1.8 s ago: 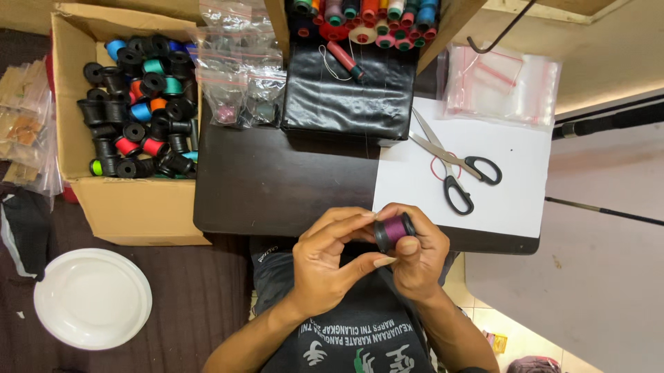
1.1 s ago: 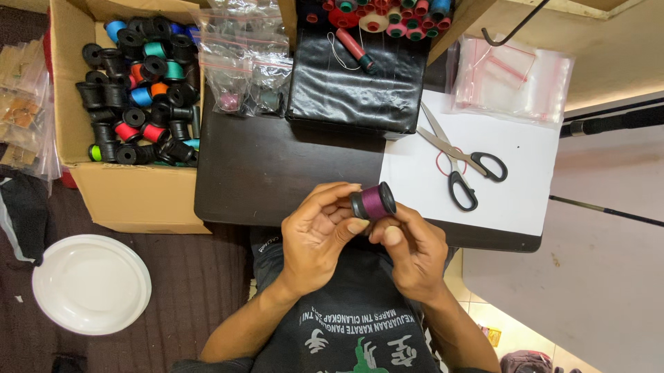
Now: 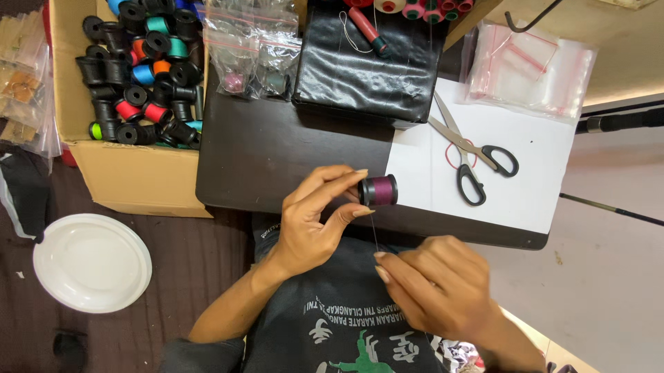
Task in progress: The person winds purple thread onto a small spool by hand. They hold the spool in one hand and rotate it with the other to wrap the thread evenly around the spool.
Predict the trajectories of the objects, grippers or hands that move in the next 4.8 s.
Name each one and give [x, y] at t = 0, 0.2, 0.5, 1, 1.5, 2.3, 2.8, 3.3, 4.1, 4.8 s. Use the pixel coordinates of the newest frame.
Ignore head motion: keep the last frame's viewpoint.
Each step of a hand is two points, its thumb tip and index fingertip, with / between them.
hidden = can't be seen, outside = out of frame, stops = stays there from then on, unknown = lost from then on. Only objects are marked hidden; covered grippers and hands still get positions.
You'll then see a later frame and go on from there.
black spool of purple thread: [379, 191] [387, 207] [399, 226] [403, 247] [382, 207] [390, 229] [397, 243] [375, 205] [385, 216] [385, 212]
left hand: [365, 207]/[362, 174] [366, 218]/[371, 190] [375, 235]/[380, 207] [379, 254]/[383, 228] [367, 219]/[364, 189] [371, 234]/[372, 208] [377, 255]/[377, 224] [360, 219]/[355, 187] [366, 231]/[365, 202] [371, 229]/[367, 199]
right hand: [383, 264]/[382, 259] [413, 264]/[410, 256] [421, 217]/[423, 214] [407, 171]/[401, 179] [373, 241]/[367, 241] [412, 219]/[406, 223] [402, 176]/[395, 186] [373, 227]/[370, 231] [391, 237]/[394, 234] [390, 220]/[389, 224]

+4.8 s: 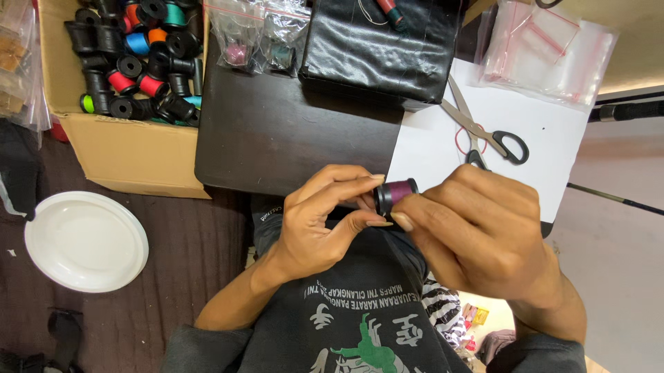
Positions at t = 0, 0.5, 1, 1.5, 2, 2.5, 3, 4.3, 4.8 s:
black spool of purple thread: [397, 196] [396, 207] [403, 219] [381, 182] [394, 194] [399, 216] [412, 232] [402, 209] [415, 232]
left hand: [381, 213]/[378, 181] [380, 222]/[379, 190] [381, 229]/[381, 199] [366, 203]/[357, 167] [374, 212]/[370, 178] [387, 230]/[387, 199] [389, 241]/[390, 214] [381, 225]/[379, 193] [392, 242]/[395, 217]
right hand: [407, 204]/[405, 208] [405, 177]/[404, 184] [393, 167]/[389, 175] [375, 213]/[382, 209] [401, 230]/[399, 229] [413, 208]/[418, 213] [410, 178]/[410, 193] [412, 257]/[414, 250] [422, 201]/[426, 206]

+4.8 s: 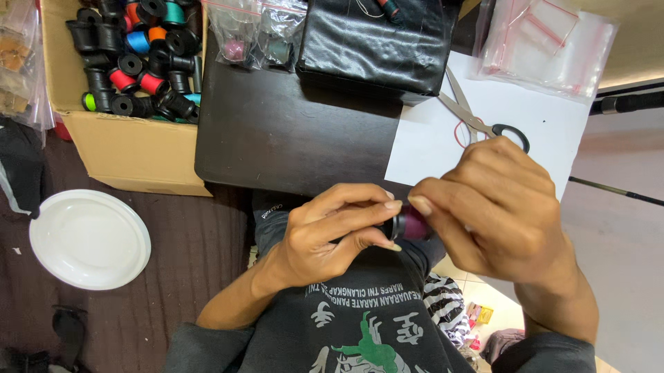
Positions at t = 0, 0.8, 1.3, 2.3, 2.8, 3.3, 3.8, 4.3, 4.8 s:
black spool of purple thread: [412, 223] [394, 194] [396, 200] [406, 233] [390, 193] [408, 214] [418, 235] [395, 192] [389, 188]
left hand: [390, 233]/[392, 208] [374, 212]/[369, 178] [373, 219]/[372, 186] [384, 244]/[382, 218] [369, 207]/[367, 180] [382, 232]/[387, 201] [396, 245]/[396, 219] [373, 207]/[370, 177] [366, 204]/[364, 174]
right hand: [418, 190]/[422, 196] [370, 218]/[374, 207] [401, 247]/[403, 241] [392, 162]/[394, 172] [371, 241]/[375, 223] [413, 233]/[413, 230] [423, 185]/[423, 190] [385, 191]/[391, 199] [382, 239]/[382, 234]

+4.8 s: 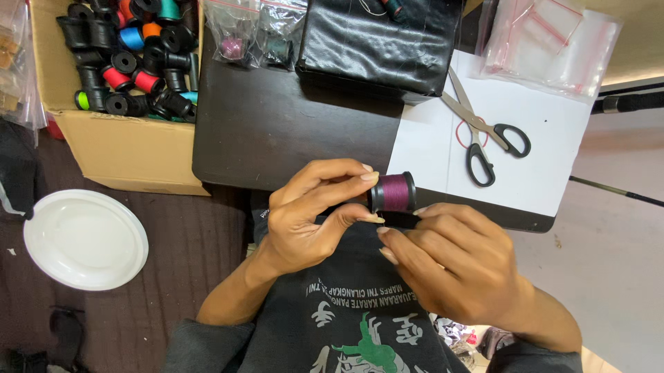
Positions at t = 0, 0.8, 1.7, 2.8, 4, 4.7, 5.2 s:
black spool of purple thread: [393, 193] [409, 225] [401, 203] [392, 196] [410, 234] [394, 200] [402, 221]
left hand: [369, 209]/[369, 178] [384, 238]/[385, 215] [375, 219]/[379, 188] [372, 210]/[369, 183] [388, 242]/[390, 221] [369, 216]/[372, 188] [383, 231]/[385, 209]
right hand: [387, 245]/[387, 239] [402, 165]/[404, 171] [401, 238]/[404, 238] [380, 214]/[386, 222] [410, 186]/[415, 179] [389, 246]/[398, 244] [410, 213]/[424, 212]

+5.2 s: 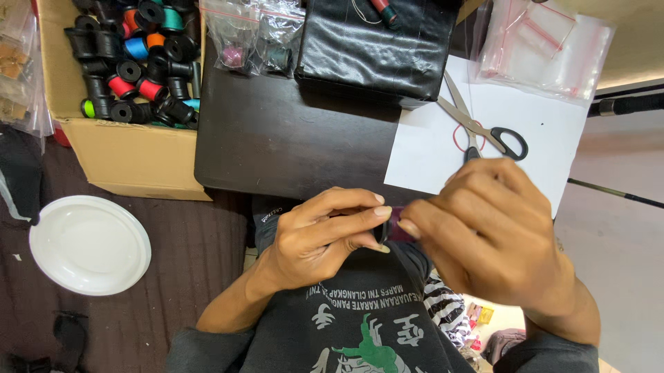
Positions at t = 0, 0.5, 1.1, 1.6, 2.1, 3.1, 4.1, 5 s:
black spool of purple thread: [398, 223] [396, 222] [395, 203] [404, 221] [409, 230] [397, 208] stops
left hand: [381, 233]/[381, 212] [374, 236]/[372, 211] [373, 218]/[372, 190] [383, 231]/[384, 210] [384, 242]/[387, 218] [374, 223]/[378, 195] [377, 227]/[381, 198] [381, 227]/[383, 197]
right hand: [405, 215]/[419, 213] [379, 192]/[381, 192] [393, 241]/[399, 242] [420, 214]/[421, 223] [404, 172]/[403, 177] [397, 243]/[403, 241] [415, 213]/[414, 219] [417, 207]/[410, 217]

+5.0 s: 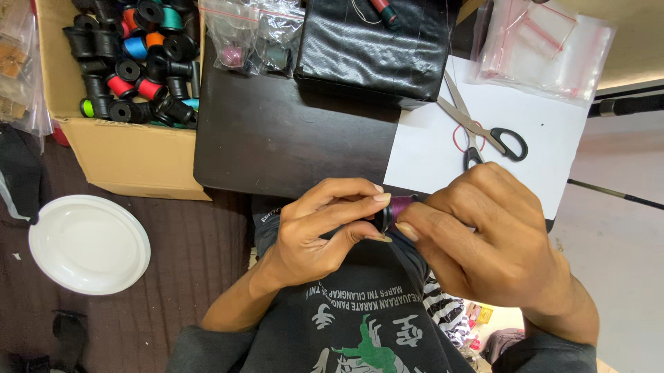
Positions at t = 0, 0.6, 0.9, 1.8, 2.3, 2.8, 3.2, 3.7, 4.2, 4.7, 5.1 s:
black spool of purple thread: [399, 212] [406, 226] [406, 231] [392, 205] [396, 220] [397, 224] [405, 233] [396, 218] [391, 200] [397, 213] [396, 226]
left hand: [380, 228]/[382, 198] [382, 231]/[384, 212] [381, 239]/[382, 216] [369, 221]/[368, 196] [377, 230]/[379, 209] [380, 229]/[380, 208] [382, 243]/[381, 222] [374, 232]/[371, 203] [368, 216]/[366, 188] [376, 226]/[377, 203] [376, 234]/[377, 212]
right hand: [416, 209]/[409, 218] [411, 187]/[410, 189] [401, 175]/[398, 181] [398, 246]/[395, 242] [411, 207]/[410, 216] [413, 204]/[408, 212] [403, 174]/[403, 184] [371, 208]/[375, 190] [387, 242]/[385, 238] [410, 214]/[405, 216] [398, 202]/[402, 200]

